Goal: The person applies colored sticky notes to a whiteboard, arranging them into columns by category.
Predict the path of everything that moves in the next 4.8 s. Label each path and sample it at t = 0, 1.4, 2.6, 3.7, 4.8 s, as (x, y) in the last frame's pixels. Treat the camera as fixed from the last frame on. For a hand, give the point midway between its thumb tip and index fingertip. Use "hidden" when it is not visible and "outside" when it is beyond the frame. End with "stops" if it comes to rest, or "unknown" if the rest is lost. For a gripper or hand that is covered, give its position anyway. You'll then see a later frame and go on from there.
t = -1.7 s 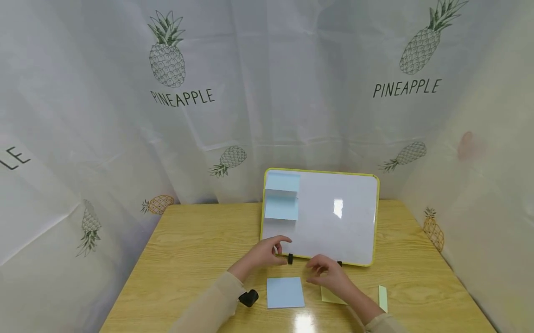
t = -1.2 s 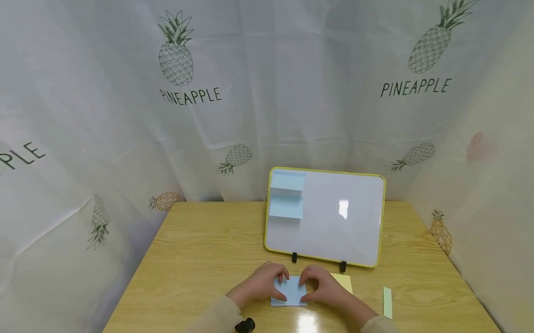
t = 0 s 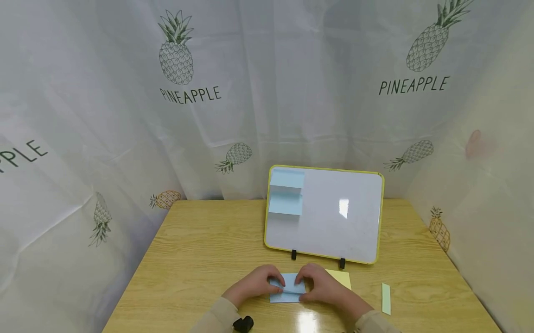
blue sticky note: (290, 285) (288, 273) (293, 270) (295, 266) (298, 260)
left hand: (285, 295) (278, 276) (281, 292) stops
right hand: (299, 297) (299, 276) (302, 272) (306, 267) (312, 263)

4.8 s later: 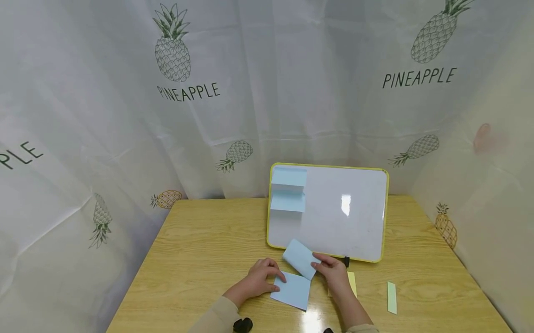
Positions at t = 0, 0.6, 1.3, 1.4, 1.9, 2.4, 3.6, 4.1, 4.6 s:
blue sticky note: (301, 259) (303, 257) (291, 241) (289, 240) (287, 233) (285, 229) stops
left hand: (285, 291) (284, 281) (283, 241) (281, 239) (277, 231) (274, 225) (275, 224) (278, 225) (286, 225)
right hand: (315, 262) (317, 260) (308, 249) (306, 247) (301, 240) (299, 237) (301, 243) (302, 246) (307, 252)

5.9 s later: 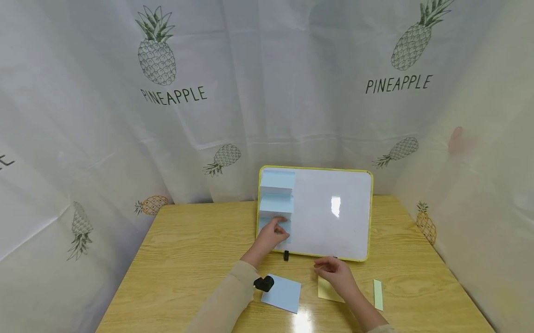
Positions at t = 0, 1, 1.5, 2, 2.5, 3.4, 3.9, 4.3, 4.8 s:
left hand: (290, 230) (314, 262) (319, 287) stops
right hand: (318, 271) (332, 292) (331, 299) (331, 295) (332, 293) (332, 296) (334, 295) (335, 291) (330, 289)

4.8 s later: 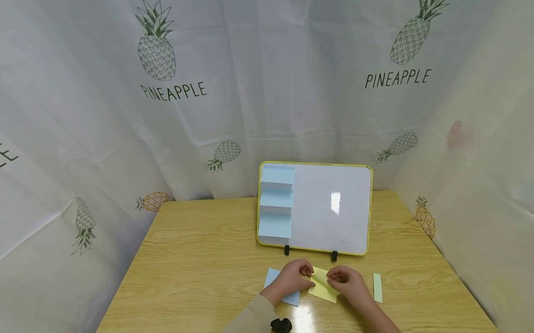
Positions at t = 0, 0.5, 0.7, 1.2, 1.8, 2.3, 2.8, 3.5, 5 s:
yellow sticky note: (324, 277) (326, 274) (327, 273) (328, 268) (328, 263) (329, 258) (333, 254) (333, 239) (317, 183)
left hand: (318, 284) (315, 286) (317, 287) (318, 287) (318, 286) (318, 286) (318, 286) (319, 264) (299, 180)
right hand: (330, 283) (333, 277) (332, 277) (333, 272) (335, 265) (339, 261) (344, 254) (348, 238) (327, 190)

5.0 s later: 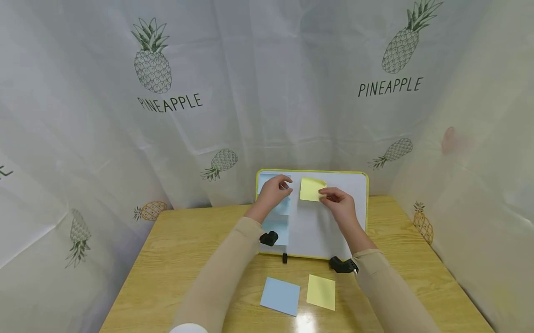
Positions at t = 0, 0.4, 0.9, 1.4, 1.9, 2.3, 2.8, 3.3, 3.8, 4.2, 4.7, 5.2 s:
left hand: (294, 187) (297, 186) (301, 186) (300, 185) (301, 184) (302, 184) (305, 184) (312, 186) (318, 187) (323, 187) (329, 211) (327, 250)
right hand: (323, 197) (320, 195) (319, 195) (318, 195) (319, 198) (323, 201) (331, 223) (336, 240) (345, 250) (350, 254) (346, 259) (339, 273)

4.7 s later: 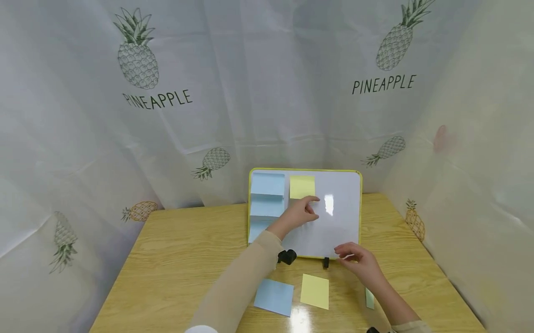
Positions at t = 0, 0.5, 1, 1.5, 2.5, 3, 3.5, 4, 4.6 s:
yellow sticky note: (315, 291) (315, 291) (315, 291) (315, 291) (315, 291) (313, 291) (314, 289) (314, 288) (317, 278)
left hand: (322, 210) (321, 250) (315, 284) (309, 298) (309, 300) (309, 300) (309, 298) (310, 297) (306, 293)
right hand: (340, 259) (332, 274) (321, 300) (318, 307) (317, 302) (317, 304) (321, 301) (323, 298) (328, 283)

